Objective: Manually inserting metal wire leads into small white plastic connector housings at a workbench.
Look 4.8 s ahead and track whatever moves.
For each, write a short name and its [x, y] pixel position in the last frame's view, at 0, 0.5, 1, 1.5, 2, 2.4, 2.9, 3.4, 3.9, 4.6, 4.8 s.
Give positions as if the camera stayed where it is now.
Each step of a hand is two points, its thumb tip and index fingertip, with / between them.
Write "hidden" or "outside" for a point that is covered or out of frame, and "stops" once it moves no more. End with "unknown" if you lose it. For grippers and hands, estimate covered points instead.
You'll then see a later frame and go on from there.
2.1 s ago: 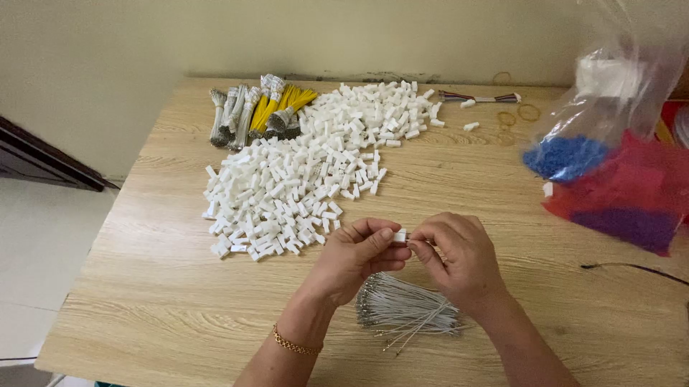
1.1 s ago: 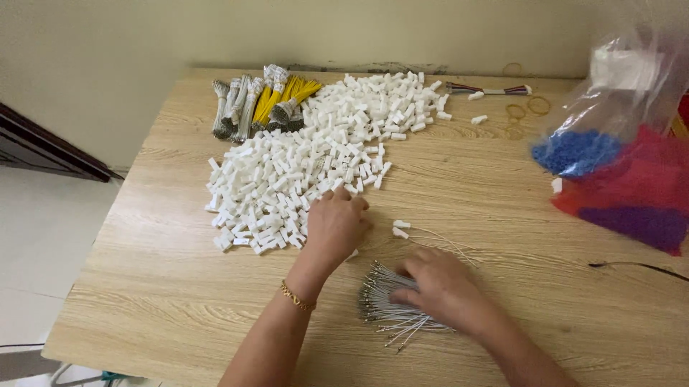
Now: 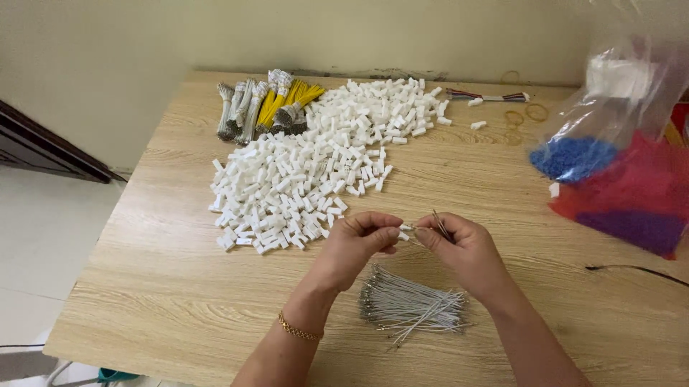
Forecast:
white plastic connector housing: [392, 230] [394, 230] [399, 231] [403, 229] [406, 222] [403, 209] stops
white plastic connector housing: hidden hidden hidden hidden hidden hidden hidden [358, 230] [380, 222] [389, 220] [390, 221]
small bunch of white wire leads: [439, 226] [436, 233] [430, 239] [429, 236] [432, 233] [427, 222] [414, 241] [411, 239] [422, 227] [435, 224] [431, 228]
left hand: [393, 231]/[398, 223] [382, 227]/[391, 220] [384, 227]/[394, 223] [388, 225]/[395, 223] [392, 215]/[397, 215] [392, 206]/[400, 204] [350, 234]/[342, 212] [360, 235]/[354, 227] [376, 224]/[385, 214] [379, 216]/[384, 208] [378, 220]/[383, 208]
right hand: [421, 234]/[416, 231] [417, 239]/[418, 231] [417, 242]/[419, 230] [416, 241]/[418, 235] [415, 233]/[418, 231] [413, 217]/[409, 211] [422, 243]/[409, 233] [414, 244]/[406, 233] [417, 223]/[422, 226] [418, 231]/[417, 227] [420, 228]/[419, 224]

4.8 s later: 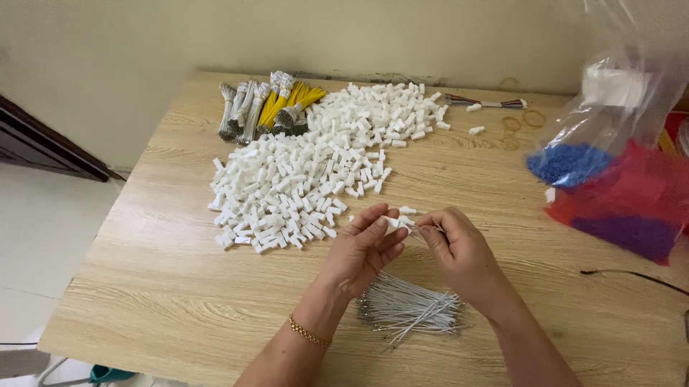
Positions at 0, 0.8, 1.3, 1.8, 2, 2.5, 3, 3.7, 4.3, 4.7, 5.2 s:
white plastic connector housing: [392, 221] [400, 228] [398, 229] [401, 232] [400, 228] [401, 236] [396, 259] [396, 259] hidden hidden hidden
white plastic connector housing: hidden hidden hidden hidden hidden hidden hidden [385, 224] [392, 226] [397, 230] [399, 232]
small bunch of white wire leads: [433, 229] [429, 238] [431, 234] [429, 244] [432, 236] [429, 246] [429, 229] [427, 240] [420, 244] [436, 232] [436, 243]
left hand: [380, 220]/[385, 208] [387, 227]/[394, 216] [385, 226]/[393, 218] [391, 230]/[397, 222] [389, 226]/[395, 217] [391, 233]/[395, 225] [345, 209]/[344, 201] [368, 211]/[388, 215] [390, 231]/[404, 224] [388, 233]/[401, 229] [385, 229]/[402, 228]
right hand: [422, 228]/[421, 224] [416, 235]/[418, 227] [416, 234]/[417, 225] [412, 241]/[414, 234] [416, 238]/[415, 230] [413, 241]/[412, 235] [427, 227]/[436, 219] [410, 239]/[409, 229] [405, 242]/[408, 236] [420, 234]/[424, 226] [420, 239]/[424, 230]

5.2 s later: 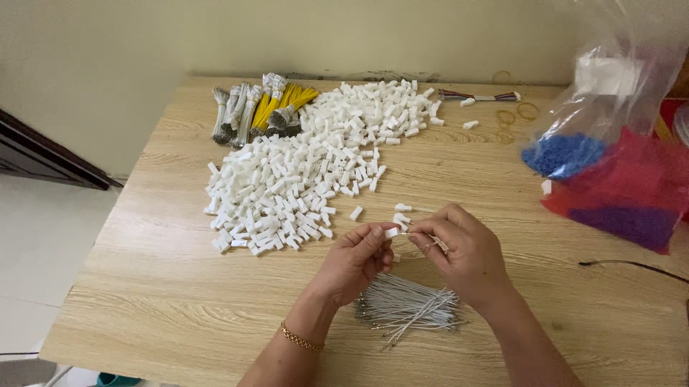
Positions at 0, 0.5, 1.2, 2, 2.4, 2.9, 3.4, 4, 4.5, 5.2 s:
white plastic connector housing: hidden hidden hidden hidden [388, 252] [387, 234] [382, 233] [393, 241] stops
white plastic connector housing: [392, 232] [392, 235] [390, 232] [393, 231] [398, 218] hidden hidden hidden hidden hidden
white plastic connector housing: [355, 213] [355, 213] [355, 213] [355, 213] [355, 213] [355, 213] [355, 213] [355, 213] [377, 224] [409, 239]
small bunch of white wire leads: [428, 242] [423, 249] [419, 242] [418, 242] [419, 223] [442, 205] [445, 208] [448, 225] [459, 240] [441, 244]
left hand: [378, 230]/[395, 228] [378, 226]/[391, 227] [377, 224]/[386, 224] [383, 225]/[390, 227] [390, 259]/[384, 243] [382, 236]/[384, 238] [378, 225]/[381, 232] [357, 208]/[356, 199] [405, 234]/[397, 227] [391, 224]/[412, 236]
right hand: [412, 239]/[416, 229] [409, 243]/[411, 237] [404, 238]/[404, 234] [403, 238]/[407, 233] [419, 223]/[411, 218] [433, 206]/[445, 193] [431, 206]/[434, 202] [444, 228]/[440, 223] [442, 239]/[442, 231] [438, 254]/[439, 242]

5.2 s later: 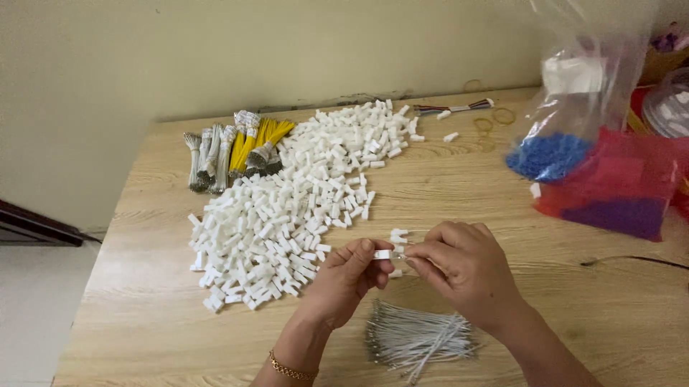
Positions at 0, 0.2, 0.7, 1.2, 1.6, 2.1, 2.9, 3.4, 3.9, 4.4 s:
small bunch of white wire leads: [415, 256] [411, 254] [403, 256] [401, 253] [394, 256] hidden hidden hidden hidden hidden
small bunch of white wire leads: hidden hidden hidden hidden hidden hidden [395, 334] [397, 256] [413, 256] [412, 251]
left hand: [365, 241]/[389, 249] [368, 240]/[389, 246] [370, 240]/[384, 242] [367, 240]/[382, 243] [367, 244]/[381, 245] [368, 242]/[380, 244] [363, 238]/[362, 229] [350, 251]/[360, 242] [361, 248]/[357, 239] [322, 240]/[316, 228]
right hand: [412, 266]/[412, 254] [411, 263]/[412, 252] [402, 262]/[406, 254] [394, 261]/[397, 250] [394, 261]/[398, 253] [393, 257]/[402, 254] [400, 338]/[404, 327] [404, 263]/[397, 256] [408, 265]/[405, 257] [403, 258]/[399, 253]

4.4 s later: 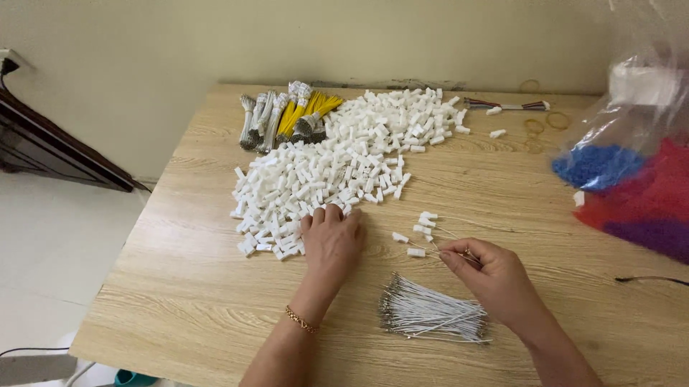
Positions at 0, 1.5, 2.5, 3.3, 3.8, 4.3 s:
white plastic connector housing: hidden [417, 242] [419, 240] [415, 241] [411, 229] [411, 229]
small bunch of white wire leads: [456, 254] [452, 248] [452, 247] [443, 247] [457, 227] [444, 238]
left hand: [362, 229]/[357, 216] [405, 238]/[420, 235] [404, 235]/[419, 230] [402, 238]/[414, 232] [354, 246]/[353, 228] [358, 245]/[355, 238]
right hand: [446, 259]/[442, 254] [444, 254]/[442, 245] [443, 252]/[443, 243] [428, 249]/[429, 243] [454, 234]/[462, 226] [442, 247]/[441, 241]

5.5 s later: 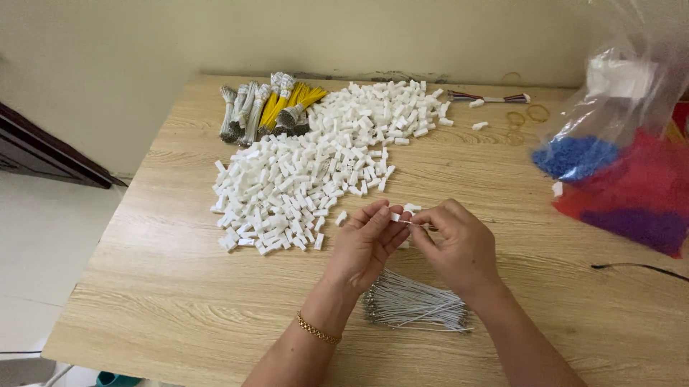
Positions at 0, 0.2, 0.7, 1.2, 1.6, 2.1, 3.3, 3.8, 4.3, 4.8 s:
left hand: [383, 209]/[387, 203] [389, 212]/[393, 208] [391, 213]/[393, 210] [387, 210]/[392, 209] [388, 211]/[392, 210] [347, 219]/[338, 200] [379, 221]/[392, 219] [380, 217]/[388, 212] [377, 211]/[382, 209] [384, 214]/[387, 211]

